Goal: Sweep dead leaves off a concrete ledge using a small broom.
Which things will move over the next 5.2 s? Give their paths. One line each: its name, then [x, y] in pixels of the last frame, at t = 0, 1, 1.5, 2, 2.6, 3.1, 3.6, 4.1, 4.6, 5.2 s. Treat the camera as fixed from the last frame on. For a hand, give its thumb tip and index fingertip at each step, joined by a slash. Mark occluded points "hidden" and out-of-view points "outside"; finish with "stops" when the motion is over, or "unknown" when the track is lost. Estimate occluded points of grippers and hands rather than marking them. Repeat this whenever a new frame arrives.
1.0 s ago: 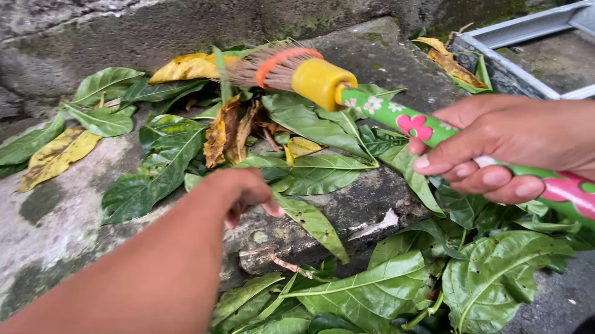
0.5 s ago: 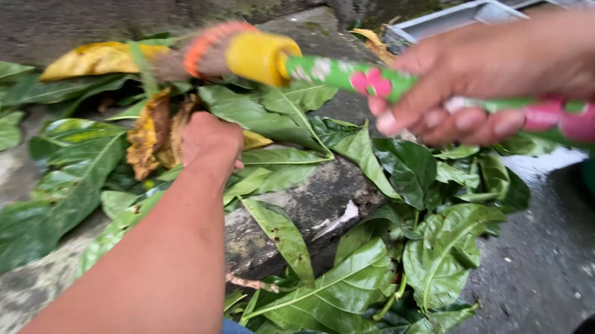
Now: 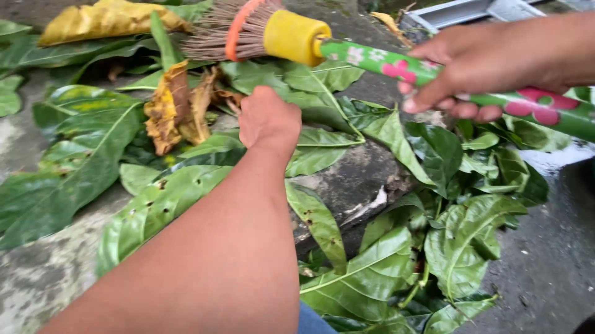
small broom with green floral handle: [335, 50] [369, 65] [419, 54] [407, 53] [356, 45] [418, 9] [427, 27] [437, 46] [462, 76] [490, 53]
withered orange-brown leaf: [175, 107] [234, 76] [263, 61] [269, 39] [276, 14] [291, 45] [259, 71] [211, 90] [198, 95] [202, 88]
smooth pale green leaf: [284, 91] [312, 111] [319, 96] [344, 99] [315, 94] [311, 78] [297, 88] [275, 100] [240, 85] [251, 88]
left hand: [286, 110]/[272, 104] [265, 135]/[243, 137] [295, 148]/[257, 121] [278, 138]/[248, 122] [209, 109]/[193, 114] [246, 127]/[220, 124] [279, 137]/[250, 127] [281, 144]/[256, 126] [314, 136]/[281, 101] [340, 148]/[315, 105]
right hand: [403, 111]/[415, 101] [454, 83]/[433, 55] [523, 78]/[498, 60] [497, 67]/[481, 50] [458, 67]/[443, 45] [506, 35]/[485, 24] [516, 27]/[500, 14] [505, 69]/[499, 49] [538, 95]/[522, 81] [593, 77]/[566, 59]

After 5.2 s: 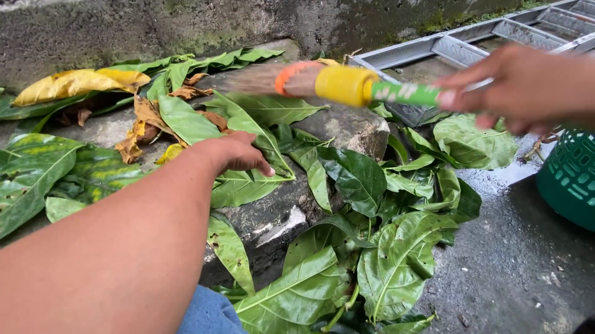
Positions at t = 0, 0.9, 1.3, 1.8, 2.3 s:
small broom with green floral handle: [375, 90] [389, 88] [399, 93] [398, 96] [410, 88]
left hand: [268, 176]/[252, 137] [274, 180]/[259, 143] [277, 180]/[261, 148] [294, 186]/[275, 141] [295, 188]/[277, 151]
right hand: [448, 108]/[435, 94] [452, 105]/[440, 88] [458, 109]/[452, 91] [453, 111]/[448, 95] [473, 100]/[463, 86]

